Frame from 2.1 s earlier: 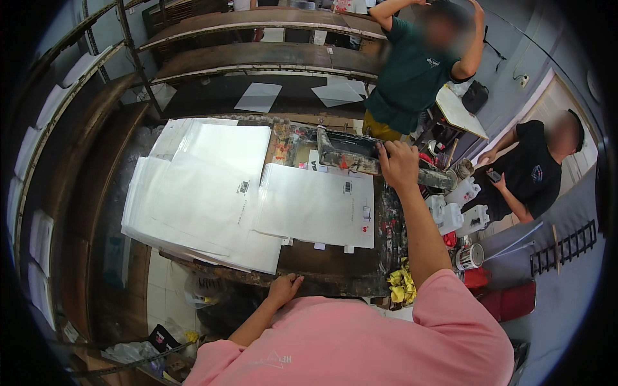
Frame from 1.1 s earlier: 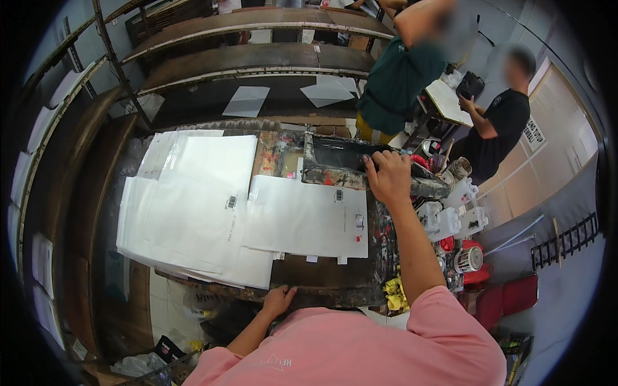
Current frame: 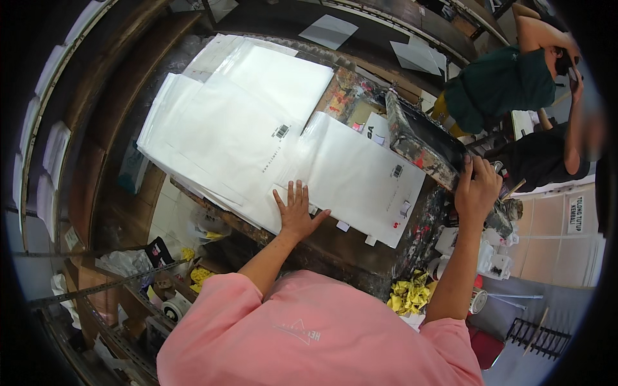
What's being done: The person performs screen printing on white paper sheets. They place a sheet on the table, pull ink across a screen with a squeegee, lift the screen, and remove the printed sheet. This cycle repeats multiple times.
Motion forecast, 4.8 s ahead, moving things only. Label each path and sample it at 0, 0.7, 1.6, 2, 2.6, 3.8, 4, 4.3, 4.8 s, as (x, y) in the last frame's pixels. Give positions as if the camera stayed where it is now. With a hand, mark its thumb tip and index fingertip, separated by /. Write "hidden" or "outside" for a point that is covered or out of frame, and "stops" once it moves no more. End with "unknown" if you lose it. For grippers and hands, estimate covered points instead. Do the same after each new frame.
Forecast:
ink-stained screen printing frame: (436, 148) (432, 144) (433, 148) (440, 155) (440, 157) (440, 167) (420, 179) (410, 179) (410, 179)
small black squeegee: hidden hidden hidden hidden hidden hidden (417, 202) (397, 218) (379, 223)
white paper sheet: (355, 178) (224, 121) (207, 135) (205, 119) stops
left hand: (327, 211)/(306, 184) (175, 136)/(158, 111) (171, 129)/(152, 122) (342, 218)/(347, 204) (356, 222)/(361, 206) (351, 174)/(373, 177) (332, 192)/(346, 206) (324, 200)/(338, 216) (321, 199)/(317, 220)
right hand: (467, 158)/(472, 163) (467, 159)/(471, 167) (462, 166)/(469, 172) (458, 154)/(467, 167) (455, 152)/(466, 161) (425, 188)/(441, 184) (406, 213)/(412, 198) (401, 229)/(399, 216) (368, 237)/(375, 218)

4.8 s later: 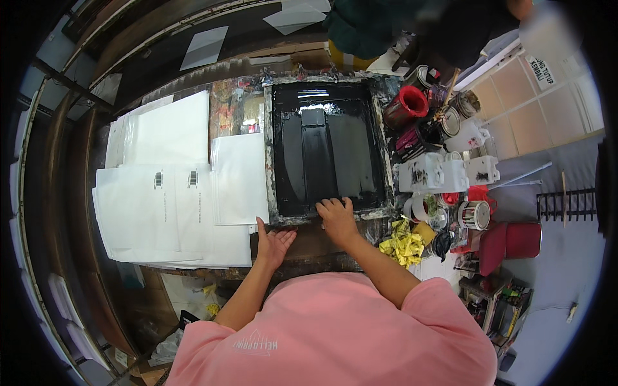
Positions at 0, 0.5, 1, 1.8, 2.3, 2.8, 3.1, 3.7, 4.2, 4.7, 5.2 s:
ink-stained screen printing frame: (325, 150) (325, 150) (325, 150) (342, 122) (325, 117) (344, 119) (339, 117) (341, 116) (337, 116) (333, 122) (333, 120)
small black squeegee: (326, 204) (312, 131) (340, 199) hidden hidden hidden hidden hidden hidden hidden hidden
left hand: (256, 217)/(274, 231) (256, 221)/(273, 233) (257, 217)/(285, 218) (237, 234)/(273, 223) (249, 307)/(254, 314) (270, 316)/(269, 322) (279, 321)/(278, 331) (268, 314)/(267, 325) (269, 318)/(266, 331) (288, 326)/(291, 334) (270, 317)/(273, 324)
right hand: (324, 222)/(319, 203) (316, 137)/(310, 128) (340, 209)/(331, 199) (333, 141)/(352, 141) (315, 135)/(335, 131) (311, 138)/(332, 130) (312, 135)/(332, 126) (315, 134)/(336, 126) (313, 137)/(335, 130) (318, 134)/(339, 127) (314, 137)/(335, 131)

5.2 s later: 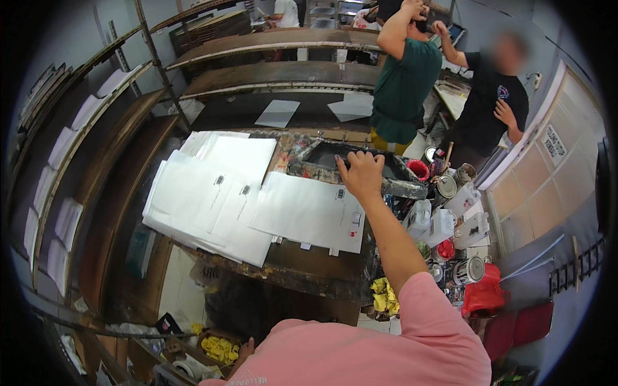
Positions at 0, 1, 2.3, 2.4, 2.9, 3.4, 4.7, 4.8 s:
left hand: (253, 334)/(252, 345) (239, 301)/(240, 311) (248, 318)/(249, 329) (246, 313)/(248, 323) (239, 307)/(236, 316) (252, 295)/(251, 306) (313, 246)/(309, 236) (311, 241)/(306, 228)
right hand: (338, 159)/(352, 162) (344, 156)/(358, 159) (340, 157)/(355, 160) (342, 158)/(356, 160) (349, 159)/(361, 162) (349, 165)/(361, 165) (346, 159)/(358, 162) (347, 153)/(358, 157)

